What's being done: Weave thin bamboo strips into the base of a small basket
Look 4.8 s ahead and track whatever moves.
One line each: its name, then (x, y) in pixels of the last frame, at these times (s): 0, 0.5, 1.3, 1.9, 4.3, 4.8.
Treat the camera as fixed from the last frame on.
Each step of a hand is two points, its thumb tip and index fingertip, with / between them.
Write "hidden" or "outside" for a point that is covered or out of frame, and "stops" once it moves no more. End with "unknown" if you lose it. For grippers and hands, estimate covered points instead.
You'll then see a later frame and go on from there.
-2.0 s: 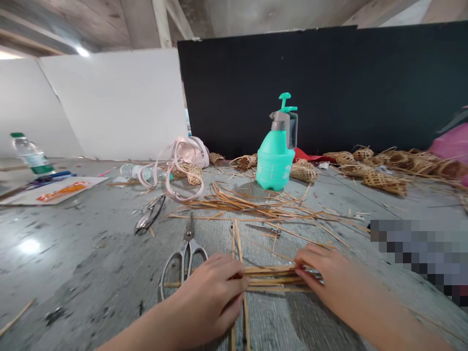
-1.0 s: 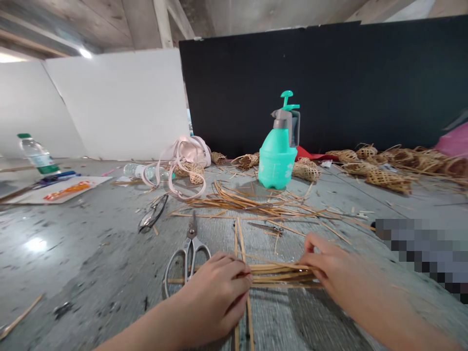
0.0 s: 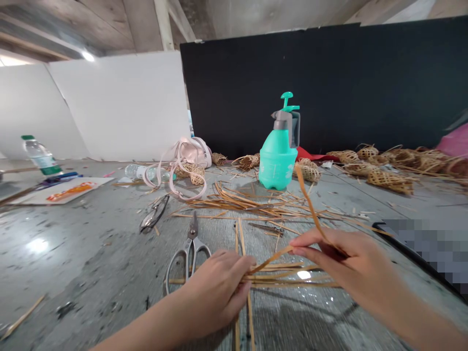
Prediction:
left hand: (248, 284)/(259, 277) (256, 268)/(256, 277) (258, 271)/(259, 277) (255, 268)/(257, 272) (263, 278)/(257, 274) (260, 273)/(256, 274)
right hand: (293, 247)/(289, 254) (301, 249)/(287, 230) (290, 234)/(297, 245) (318, 274)/(314, 281) unknown

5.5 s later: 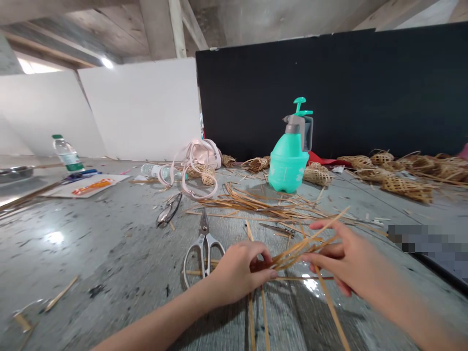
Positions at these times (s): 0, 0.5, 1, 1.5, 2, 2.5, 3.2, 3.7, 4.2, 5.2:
thin bamboo strip: (320, 280) (320, 290) (282, 287) (282, 288) (281, 287) (275, 286) (272, 287) (272, 287) (272, 287) hidden
left hand: (277, 277)/(272, 271) (275, 274)/(271, 270) (273, 277)/(286, 267) (278, 285)/(286, 271) (249, 284)/(250, 301) (250, 289)/(252, 303) (250, 287)/(254, 303) (252, 284)/(262, 297) (252, 286)/(265, 292) (250, 284)/(265, 292)
right hand: (304, 253)/(308, 232) (297, 271)/(296, 274) (274, 274)/(282, 283) (302, 274)/(297, 287) (283, 281)/(280, 276) (274, 281)/(272, 275) (273, 283)/(266, 273) (285, 278)/(274, 277) (291, 278)/(286, 285) unknown

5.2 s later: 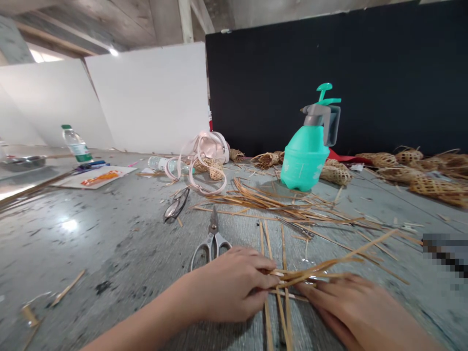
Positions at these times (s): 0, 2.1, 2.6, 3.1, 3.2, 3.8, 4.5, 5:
left hand: (268, 293)/(285, 303) (266, 292)/(268, 304) (265, 285)/(270, 297) (259, 283)/(263, 298) (259, 283)/(264, 298) (252, 280)/(274, 300) (261, 286)/(255, 299) (269, 288)/(271, 299)

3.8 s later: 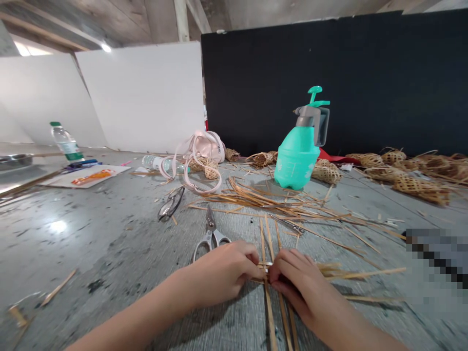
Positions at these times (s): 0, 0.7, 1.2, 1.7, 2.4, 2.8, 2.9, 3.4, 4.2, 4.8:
left hand: (244, 275)/(265, 293) (252, 280)/(246, 292) (260, 281)/(262, 291) (261, 283)/(267, 296) (263, 275)/(270, 285) (262, 274)/(269, 283) (261, 274)/(268, 279) (260, 275)/(265, 279) (261, 276)/(267, 275) (262, 276)/(270, 284)
right hand: (277, 277)/(273, 290) (298, 285)/(296, 296) (295, 280)/(284, 286) (294, 279)/(285, 287) (290, 277)/(281, 282) (291, 276)/(279, 281) (291, 276)/(281, 279) (291, 276)/(283, 277) (291, 280)/(280, 277) (291, 276)/(280, 266)

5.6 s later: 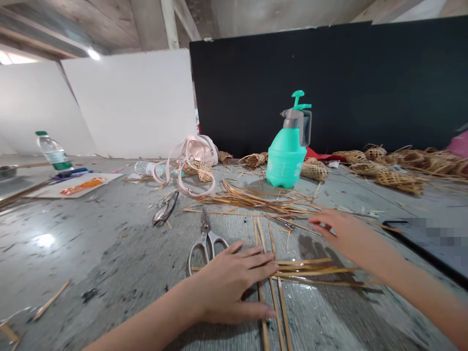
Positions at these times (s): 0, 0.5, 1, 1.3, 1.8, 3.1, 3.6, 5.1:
thin bamboo strip: hidden hidden (270, 203) (271, 202) (279, 154) hidden hidden hidden
thin bamboo strip: hidden hidden hidden hidden hidden (255, 195) (286, 226) hidden
left hand: (279, 325)/(287, 270) (280, 332)/(288, 271) (279, 335)/(284, 272) (278, 334)/(283, 272) (279, 335)/(283, 272) (279, 336)/(283, 272) (283, 328)/(286, 274) (285, 342)/(293, 289)
right hand: (313, 229)/(307, 232) (329, 223)/(329, 230) (296, 207)/(299, 213) (295, 209)/(294, 205) (317, 162)/(316, 160) (255, 195)/(256, 190) (305, 237)/(302, 250) (313, 268)/(303, 280)

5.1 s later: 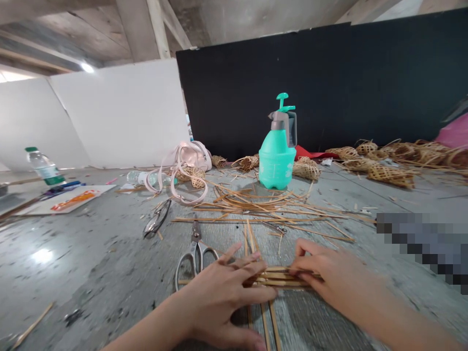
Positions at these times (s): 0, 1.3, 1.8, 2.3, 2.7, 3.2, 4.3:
thin bamboo strip: hidden hidden (277, 287) (270, 287) (260, 288) (317, 340) (266, 285)
left hand: outside/(282, 300) (272, 279)/(277, 279) (278, 281)/(271, 279) (268, 279)/(275, 280) (267, 286)/(283, 282) (270, 289)/(275, 282) (274, 288)/(277, 291)
right hand: (306, 273)/(296, 287) (307, 258)/(297, 265) (328, 289)/(307, 297) (319, 277)/(308, 287) (313, 268)/(305, 284) (305, 296)/(292, 296) (295, 287)/(286, 285)

